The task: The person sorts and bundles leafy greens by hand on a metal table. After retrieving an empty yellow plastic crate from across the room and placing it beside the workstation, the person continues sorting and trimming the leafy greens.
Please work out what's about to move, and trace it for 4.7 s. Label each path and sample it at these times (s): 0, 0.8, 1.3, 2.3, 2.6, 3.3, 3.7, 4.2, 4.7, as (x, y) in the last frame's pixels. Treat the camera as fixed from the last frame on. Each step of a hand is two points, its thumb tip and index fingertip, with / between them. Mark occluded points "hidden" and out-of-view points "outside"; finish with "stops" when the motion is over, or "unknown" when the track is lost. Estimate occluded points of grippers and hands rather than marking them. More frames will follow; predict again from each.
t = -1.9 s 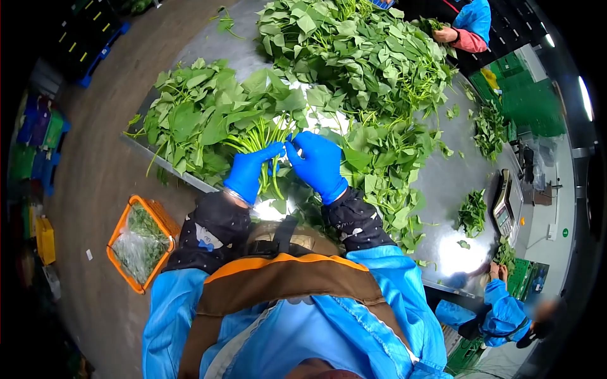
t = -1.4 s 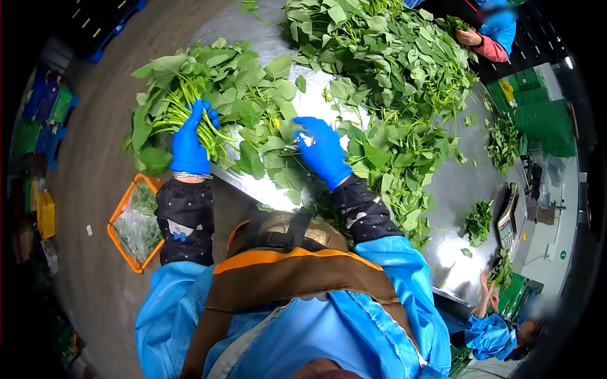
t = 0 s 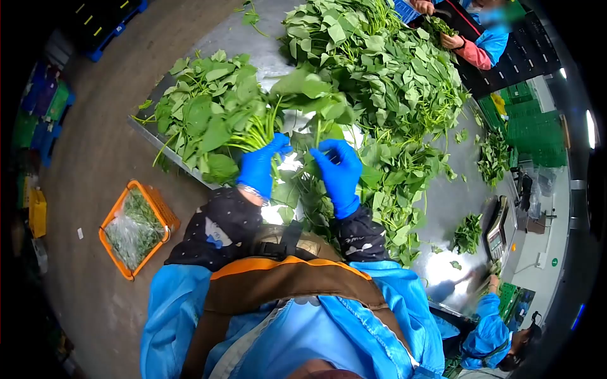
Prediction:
large bunch of leafy greens: (242, 116) (259, 121) (244, 116) (274, 132) (278, 135) (269, 129) (268, 131) (277, 129) (288, 134)
left hand: (279, 137)/(285, 137) (284, 143)/(289, 142) (269, 139)/(274, 134) (286, 155)/(297, 158) (297, 164)/(305, 166) (304, 170)/(301, 158) (302, 168)/(299, 157) (302, 176)/(299, 166) (312, 180)/(306, 164)
right hand: (315, 152)/(324, 147) (292, 169)/(291, 163) (300, 177)/(306, 157) (296, 182)/(297, 185) (296, 186)/(298, 186) (323, 147)/(334, 120) (322, 149)/(330, 120) (343, 173)/(340, 162) (326, 174)/(325, 164)

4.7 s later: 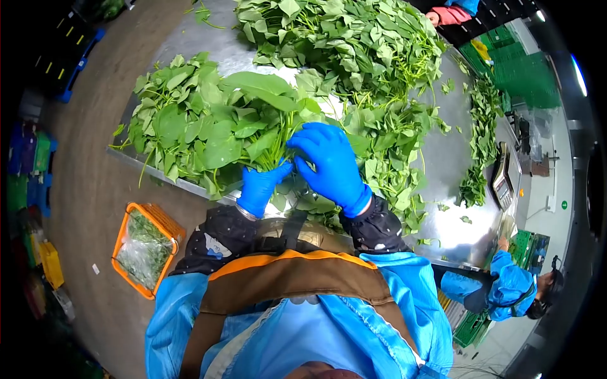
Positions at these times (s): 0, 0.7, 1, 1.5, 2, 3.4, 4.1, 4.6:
large bunch of leafy greens: (254, 123) (241, 107) (257, 113) (262, 120) (261, 120) (272, 140) (454, 194) (436, 236)
left hand: (290, 165)/(281, 149) (270, 140)/(272, 140) (285, 154)/(278, 136) (282, 155)/(282, 155) (279, 152)/(282, 154) (290, 183)/(293, 175) (370, 230)/(372, 222) (404, 227)/(402, 224)
right hand: (301, 157)/(296, 146) (311, 189)/(309, 176) (312, 128)/(308, 116) (296, 153)/(300, 142) (310, 183)/(310, 181) (279, 176)/(290, 162) (455, 212)/(455, 207) (449, 249)/(451, 235)

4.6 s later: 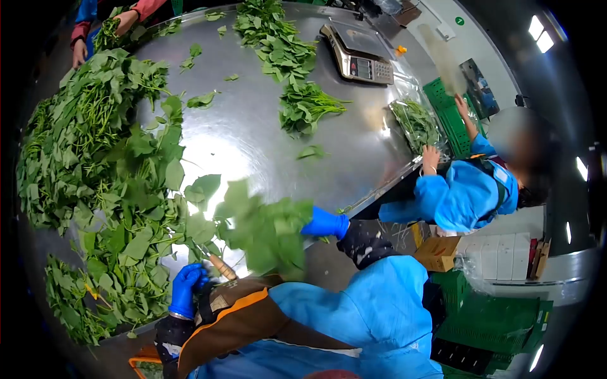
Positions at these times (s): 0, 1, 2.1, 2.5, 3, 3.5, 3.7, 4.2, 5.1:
large bunch of leafy greens: (266, 230) (322, 126) (319, 121) stops
wooden-handled knife: (217, 262) (217, 262) (217, 262) (217, 262) (217, 262) (216, 255) (220, 246) (159, 248) (107, 285)
left hand: (198, 272)/(201, 266) (211, 259)/(213, 255) (156, 297)/(154, 290) (83, 311)/(80, 306) unknown
right hand: (294, 232)/(281, 213) (344, 125)/(347, 113) (219, 216)/(203, 216) (123, 306)/(118, 308) (129, 273)/(122, 267) (207, 263)/(219, 257) (214, 255)/(225, 253) (147, 271)/(146, 257) (97, 311)/(81, 288)

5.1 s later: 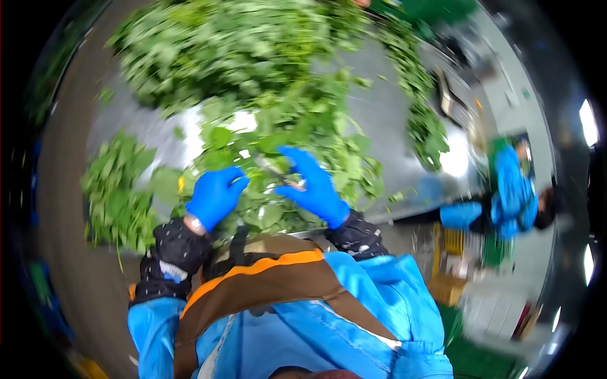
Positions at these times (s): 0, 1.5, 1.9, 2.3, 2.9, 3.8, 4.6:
small bunch of leafy greens: hidden hidden hidden (355, 92) (356, 120) (333, 152) (308, 147)
left hand: (247, 180)/(242, 180) (348, 165)/(335, 152) (339, 173)/(340, 162) (340, 189)/(339, 184) (356, 153)/(354, 154) (311, 169)/(299, 159) (308, 164)/(322, 165)
right hand: (280, 187)/(284, 153) (442, 136)/(441, 128) (352, 113)/(345, 110) (351, 102)/(343, 102) (372, 123)/(358, 119) (352, 141)/(340, 141) (310, 195)/(308, 194)

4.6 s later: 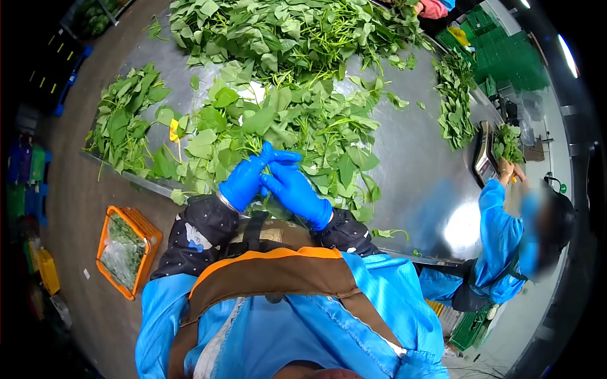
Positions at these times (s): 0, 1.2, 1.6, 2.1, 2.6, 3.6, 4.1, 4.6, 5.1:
small bunch of leafy greens: (267, 123) (271, 101) (219, 91) (214, 83) (302, 132) (435, 180) (435, 180) (435, 180) hidden
wooden-handled knife: (265, 154) (265, 154) (265, 154) (265, 154) (265, 154) (265, 154) (359, 142) (211, 110) (135, 94)
large pile of loose leaves: (289, 147) (289, 147) (289, 147) (289, 147) (289, 147) (289, 147) (268, 145) (219, 129) (167, 108)
small pile of loose leaves: (125, 118) (125, 118) (125, 118) (125, 118) (125, 118) (125, 118) (125, 118) (125, 118) (93, 116)
left hand: (269, 145)/(293, 156) (277, 128)/(282, 130) (217, 107)/(230, 109) (207, 106)/(225, 105) (324, 158)/(332, 151) (264, 109)/(268, 105) (336, 228)/(352, 204) (201, 177)/(205, 156) (134, 151)/(134, 131)
right hand: (262, 180)/(265, 179) (281, 144)/(286, 135) (280, 222)/(272, 216) (275, 196)/(274, 193) (317, 180)/(321, 172) (311, 185)/(313, 175) (357, 147)/(359, 136) (209, 125)/(215, 119) (132, 105)/(137, 102)

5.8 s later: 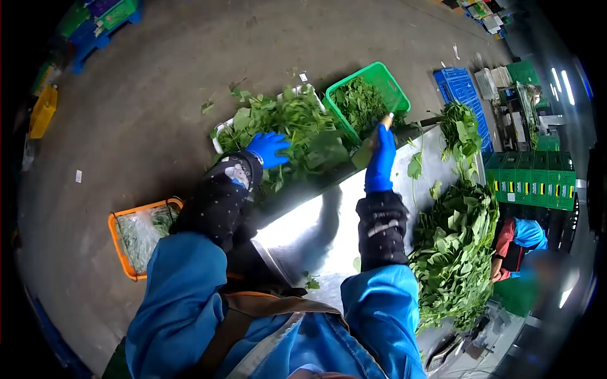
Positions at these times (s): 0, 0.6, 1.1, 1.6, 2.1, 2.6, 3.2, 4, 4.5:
wooden-handled knife: (387, 121) (331, 259) hidden hidden hidden hidden hidden hidden hidden
large pile of loose leaves: (299, 147) (273, 131) (273, 131) (273, 131) hidden hidden hidden hidden hidden
left hand: (284, 163)/(292, 144) (182, 281)/(179, 284) (158, 219)/(159, 223) (103, 184)/(107, 186) (96, 181)/(101, 184) (69, 140)/(72, 143) (45, 142)/(47, 144) unknown
right hand: (383, 129)/(377, 132) (332, 279)/(337, 270) (339, 228)/(360, 216) (189, 85)/(194, 77) (121, 45)/(122, 46) (90, 66)/(91, 67) (60, 78)/(62, 77) (40, 91)/(41, 92) (44, 92)/(47, 87)

